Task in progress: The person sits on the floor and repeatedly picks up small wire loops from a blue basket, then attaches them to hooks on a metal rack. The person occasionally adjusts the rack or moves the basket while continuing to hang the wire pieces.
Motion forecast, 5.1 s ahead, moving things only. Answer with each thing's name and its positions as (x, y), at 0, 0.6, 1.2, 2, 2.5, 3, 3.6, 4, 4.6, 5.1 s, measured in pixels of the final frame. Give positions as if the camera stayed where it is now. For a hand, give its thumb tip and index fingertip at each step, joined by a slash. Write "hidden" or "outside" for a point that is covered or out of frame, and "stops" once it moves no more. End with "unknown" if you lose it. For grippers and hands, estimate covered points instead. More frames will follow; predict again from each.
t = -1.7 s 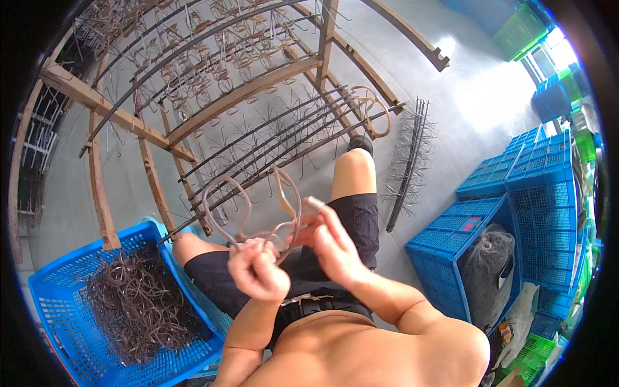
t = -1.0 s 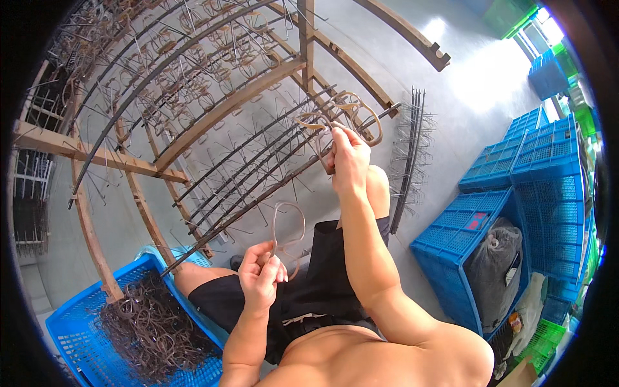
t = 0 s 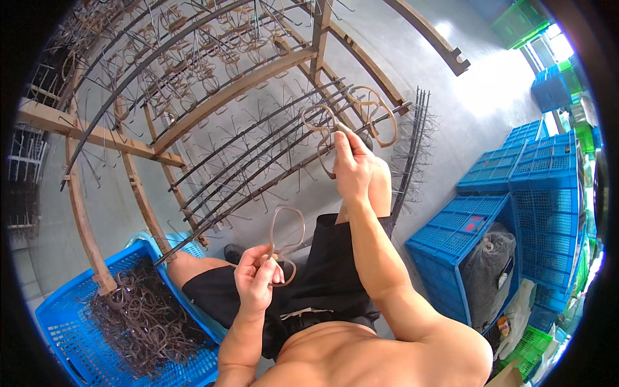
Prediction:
brown eyeglass frame: (324, 138) (334, 133) stops
brown eyeglass frame: (285, 246) (283, 251) (287, 251) (294, 276) (294, 156) (279, 162) (283, 160) (292, 156) stops
brown eyeglass frame: hidden hidden hidden hidden hidden hidden (153, 289) (159, 284) (156, 291) (218, 336)
left hand: (270, 263)/(271, 248) (264, 264)/(266, 251) (268, 264)/(271, 251) (275, 261)/(274, 248) (169, 295)/(159, 299) (147, 296)/(145, 299) (162, 288)/(157, 290) (162, 293)/(152, 288) (156, 296)/(150, 289) (213, 339)/(216, 332)
right hand: (340, 134)/(336, 129) (358, 130)/(350, 133) (351, 136)/(349, 132) (299, 262)/(294, 247) (320, 156)/(308, 157) (298, 161)/(294, 151) (300, 157)/(297, 147) (306, 158)/(305, 147) (205, 287)/(197, 272) (218, 319)/(201, 309)

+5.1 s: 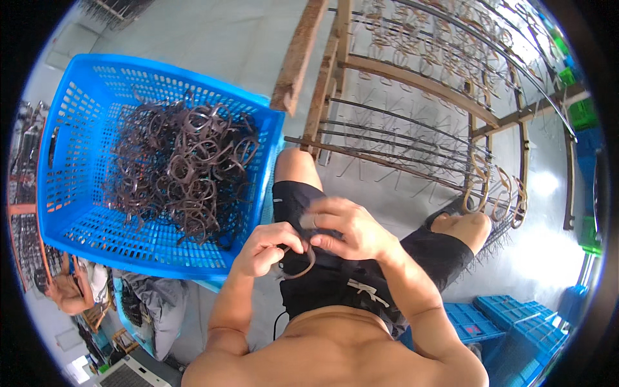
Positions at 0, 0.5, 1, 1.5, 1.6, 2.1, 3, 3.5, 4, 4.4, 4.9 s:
brown eyeglass frame: (295, 253) (446, 178) (447, 166) (445, 168) (444, 167) (438, 166) (446, 171) stops
brown eyeglass frame: hidden hidden (237, 154) (236, 167) (234, 173) (236, 173) (373, 215) (414, 155) (412, 151) (408, 151) (406, 153)
brown eyeglass frame: hidden hidden hidden hidden hidden hidden (332, 211) (316, 197) (318, 189) (320, 188) (317, 184)
left hand: (282, 252)/(298, 249) (238, 165)/(233, 160) (231, 161)/(228, 157) (215, 165)/(217, 159) (212, 167)/(216, 163) (220, 159)/(218, 152) (317, 197)/(330, 188) (312, 211)/(305, 190) (315, 202)/(309, 184) (317, 202)/(313, 185) (312, 198)/(310, 183)
right hand: (320, 240)/(313, 218) (452, 192)/(453, 182) (458, 175)/(454, 167) (460, 171)/(450, 168) (459, 170)/(448, 168) (449, 165)/(444, 161) (370, 239)/(375, 221) (414, 158)/(412, 152) (419, 154)/(412, 154) (414, 152)/(408, 150) (406, 151)/(404, 149)

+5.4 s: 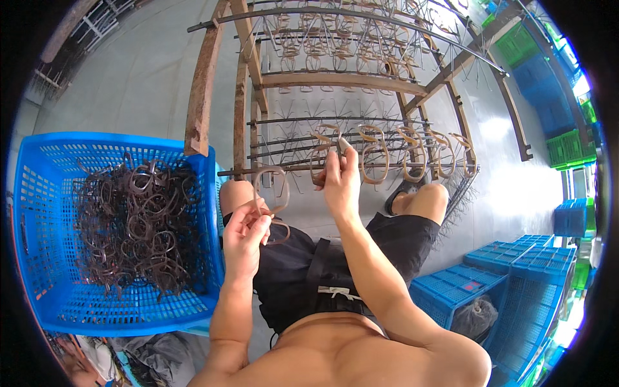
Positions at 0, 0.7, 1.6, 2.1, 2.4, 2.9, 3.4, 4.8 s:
brown eyeglass frame: (464, 156) (464, 156) (464, 156) (464, 156) (464, 156) (464, 156) (464, 156) (465, 182)
brown eyeglass frame: (443, 155) (443, 155) (443, 155) (443, 155) (443, 155) (443, 155) (443, 155) (445, 181)
brown eyeglass frame: (414, 155) (414, 155) (414, 155) (414, 155) (414, 155) (414, 155) (414, 155) (415, 180)
brown eyeglass frame: (373, 155) (373, 155) (373, 155) (373, 155) (373, 155) (373, 155) (373, 155) (374, 178)
brown eyeglass frame: (326, 155) (314, 161) (314, 161) (314, 161) (314, 161) (314, 161) (314, 161) (329, 179)
brown eyeglass frame: (270, 205) (288, 154) (290, 160) (288, 159) (277, 157) (270, 150) (272, 152) (277, 180)
left hand: (268, 219)/(264, 206) (260, 163)/(259, 160) (265, 167)/(266, 169) (264, 167)/(265, 167) (253, 167)/(260, 169) (248, 150)/(253, 159) (263, 126)/(262, 136) (231, 158)/(251, 154)
right hand: (330, 157)/(337, 148) (291, 157)/(295, 152) (295, 157)/(297, 156) (290, 157)/(290, 154) (273, 162)/(278, 156) (267, 152)/(272, 145) (267, 157)/(275, 148) (404, 230)/(404, 226)

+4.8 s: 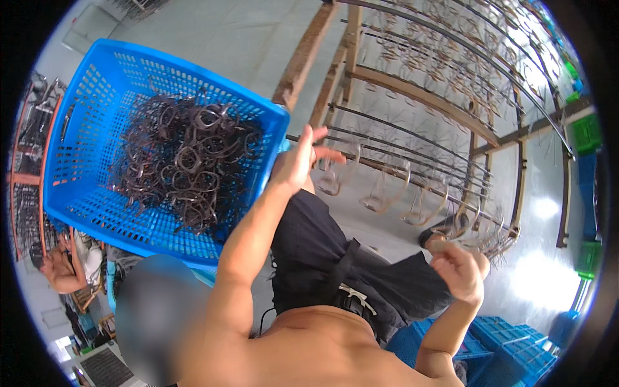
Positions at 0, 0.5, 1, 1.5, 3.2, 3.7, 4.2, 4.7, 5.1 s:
brown eyeglass frame: (503, 244) (486, 215) (486, 215) (486, 215) (486, 215) hidden hidden hidden hidden
brown eyeglass frame: (486, 235) (459, 202) stops
brown eyeglass frame: (461, 222) (425, 187) stops
brown eyeglass frame: (427, 204) (390, 172) stops
brown eyeglass frame: (387, 188) (356, 159) stops
brown eyeglass frame: (338, 169) (334, 157) stops
brown eyeglass frame: hidden (250, 147) (462, 209) (512, 229) (513, 224) stops
brown eyeglass frame: hidden hidden hidden hidden (446, 276) (497, 215) (494, 213) (489, 207) (488, 206)
brown eyeglass frame: hidden hidden hidden hidden (445, 234) (427, 243) (424, 238) (423, 235) (422, 233)
left hand: (308, 131)/(325, 135) (250, 151)/(246, 150) (225, 152)/(217, 143) (176, 124)/(170, 121) (437, 244)/(433, 240) (413, 254)/(426, 209) (406, 251)/(416, 223) (404, 247)/(414, 222) (404, 237)/(410, 219)
right hand: (435, 263)/(437, 259) (309, 217)/(310, 209) (467, 224)/(468, 209) (515, 238)/(516, 233) (460, 273)/(460, 264) (498, 232)/(494, 225) (496, 228)/(494, 221) (492, 218)/(491, 210) (492, 217)/(490, 210)

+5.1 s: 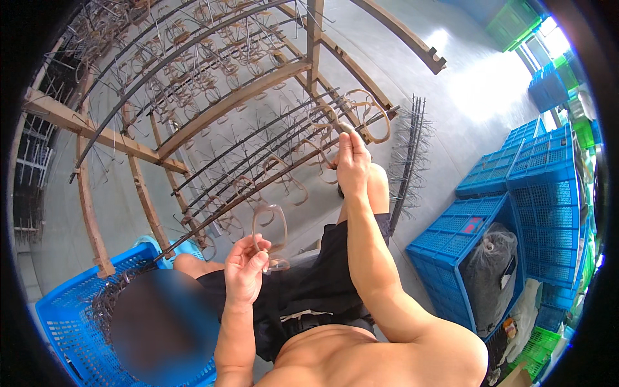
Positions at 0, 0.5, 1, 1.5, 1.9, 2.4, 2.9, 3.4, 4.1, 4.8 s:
brown eyeglass frame: (271, 239) (273, 244) (285, 195) (296, 152) (284, 157) (286, 156) (289, 157) stops
brown eyeglass frame: hidden hidden hidden hidden (151, 301) (162, 297) (149, 300) (164, 300) (163, 277) (253, 175)
brown eyeglass frame: hidden hidden hidden hidden hidden hidden hidden (151, 315) (176, 312) (218, 266)
left hand: (262, 255)/(257, 236) (257, 256)/(252, 242) (187, 260)/(186, 248) (168, 294)/(160, 295) (140, 309)/(143, 308) (159, 297)/(150, 301) (156, 307)/(146, 309) (168, 313)/(160, 308) (170, 310)/(178, 306) (211, 300)/(216, 291)
right hand: (343, 135)/(339, 130) (352, 138)/(348, 133) (296, 207)/(292, 199) (314, 149)/(305, 148) (299, 155)/(298, 146) (298, 155)/(298, 145) (295, 167)/(304, 157) (173, 298)/(172, 293) (181, 296)/(171, 271) (269, 165)/(265, 165)

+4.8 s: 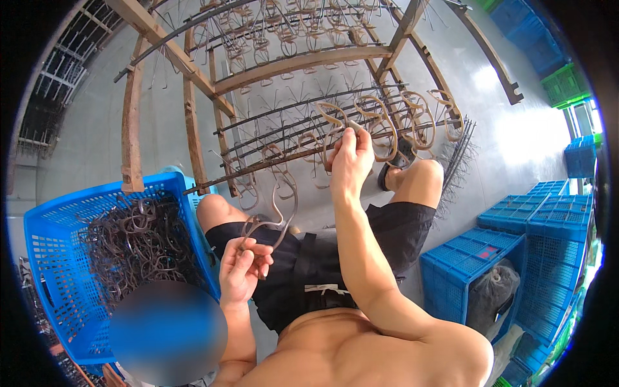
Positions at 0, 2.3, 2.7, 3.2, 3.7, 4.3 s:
brown eyeglass frame: (274, 215) (286, 152) (271, 156) (288, 154) stops
brown eyeglass frame: hidden (236, 240) (231, 239) (222, 220) (235, 201) (243, 168)
left hand: (246, 252)/(253, 243) (237, 253)/(233, 244) (232, 247)/(223, 235) (225, 234)/(219, 224) (239, 232)/(232, 220) (218, 182)/(222, 177)
right hand: (351, 129)/(345, 128) (301, 156)/(299, 143) (280, 160)/(281, 145) (277, 189)/(287, 164) (241, 231)/(255, 182) (254, 173)/(259, 157)

